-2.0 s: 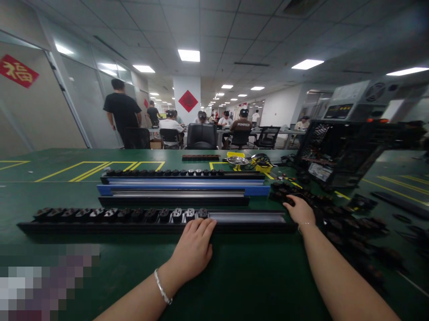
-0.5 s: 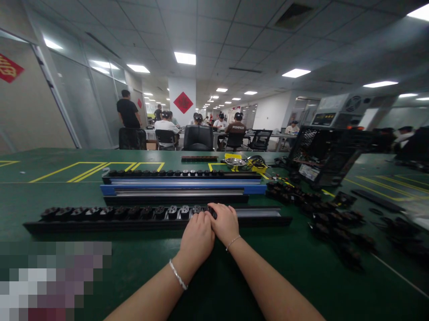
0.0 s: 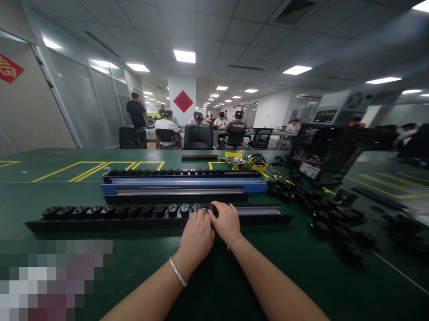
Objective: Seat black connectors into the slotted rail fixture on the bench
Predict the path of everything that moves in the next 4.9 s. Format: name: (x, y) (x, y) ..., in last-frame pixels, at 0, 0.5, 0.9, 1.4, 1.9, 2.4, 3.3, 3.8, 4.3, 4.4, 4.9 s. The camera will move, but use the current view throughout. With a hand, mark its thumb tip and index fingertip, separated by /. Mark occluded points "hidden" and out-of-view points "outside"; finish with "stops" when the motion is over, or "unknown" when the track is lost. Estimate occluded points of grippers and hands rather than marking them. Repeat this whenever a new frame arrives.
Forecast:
black socket connector: (214, 210) (217, 209) (218, 209) (220, 209) (221, 208) (224, 208) stops
left hand: (209, 225)/(210, 218) (209, 228)/(211, 219) (209, 228)/(211, 220) (209, 229)/(212, 222) (209, 230)/(211, 224) (210, 230)/(211, 226) (213, 233)/(215, 224) stops
right hand: (210, 210)/(209, 205) (214, 210)/(213, 205) (215, 210)/(213, 205) (217, 210)/(216, 205) (217, 209)/(218, 206) (221, 210)/(222, 207) (221, 210)/(222, 209) (221, 209)/(222, 208) stops

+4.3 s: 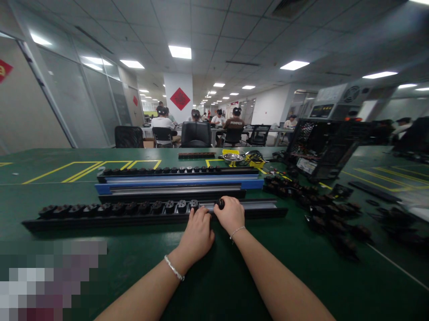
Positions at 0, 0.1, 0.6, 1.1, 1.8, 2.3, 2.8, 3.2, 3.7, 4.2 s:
black socket connector: (221, 203) (222, 203) (222, 203) (226, 203) (230, 202) (232, 202) (235, 202) (235, 203) (237, 202) (239, 201)
right hand: (218, 205)/(220, 205) (219, 205)/(221, 205) (220, 205)/(221, 204) (224, 204)/(224, 204) (229, 204)/(229, 206) (230, 204)/(231, 205) (232, 203)/(234, 206) (233, 204)/(234, 204) (235, 204)/(235, 201) (236, 204)/(237, 200)

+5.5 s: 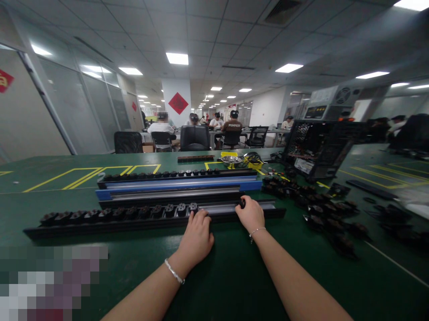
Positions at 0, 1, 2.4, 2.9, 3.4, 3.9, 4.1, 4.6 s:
black socket connector: (242, 202) (246, 202) (250, 202) (252, 202) (254, 201) (255, 201) stops
right hand: (240, 205)/(241, 199) (244, 205)/(244, 199) (248, 204)/(249, 198) (250, 205)/(250, 198) (251, 204)/(251, 198) stops

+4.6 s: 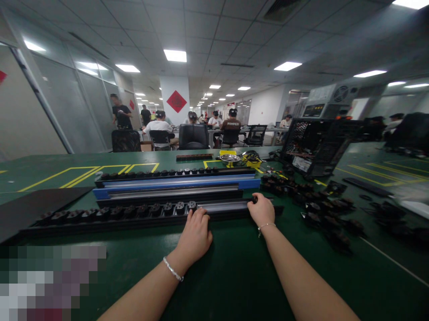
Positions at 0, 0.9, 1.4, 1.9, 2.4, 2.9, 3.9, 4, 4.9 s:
black socket connector: (255, 199) (256, 199) (258, 199) (259, 199) (260, 198) (262, 198) (265, 198) (265, 198) (270, 198)
right hand: (252, 202)/(252, 196) (254, 202)/(255, 195) (255, 202)/(256, 195) (257, 202)/(258, 195) (257, 201)/(258, 195) (259, 201)/(261, 195) (262, 201)/(264, 194) (262, 201)/(264, 194) (266, 201)/(269, 195)

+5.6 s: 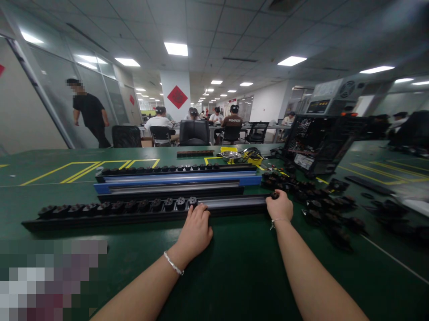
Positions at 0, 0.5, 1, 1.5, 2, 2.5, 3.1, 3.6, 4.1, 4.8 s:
black socket connector: (275, 195) (278, 195) (280, 195) (285, 195) (292, 196) (292, 198) hidden hidden hidden hidden
left hand: (207, 226)/(211, 216) (207, 226)/(211, 216) (207, 226)/(211, 215) (207, 226)/(211, 216) (207, 226)/(211, 216) (208, 226)/(211, 216) (208, 226)/(211, 216) (200, 217)/(196, 199) (204, 219)/(202, 201) (203, 222)/(203, 203)
right hand: (270, 197)/(275, 192) (273, 197)/(279, 191) (276, 197)/(281, 191) (279, 197)/(284, 192) (285, 198)/(291, 194) (290, 201)/(290, 195) (281, 191)/(277, 184) (252, 196)/(249, 193) stops

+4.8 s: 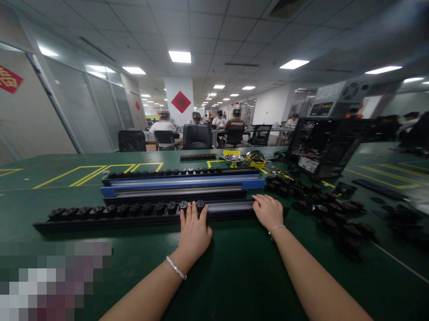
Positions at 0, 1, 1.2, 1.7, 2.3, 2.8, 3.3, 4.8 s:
black socket connector: (200, 205) (205, 205) (206, 205) (208, 204) (210, 205) (213, 204) (215, 204) (222, 204)
right hand: (257, 202)/(252, 198) (253, 202)/(248, 199) (238, 205)/(233, 198) (218, 223)/(209, 212) (221, 220)/(214, 211) (224, 219)/(216, 211) (226, 218)/(218, 211) (233, 217)/(225, 211)

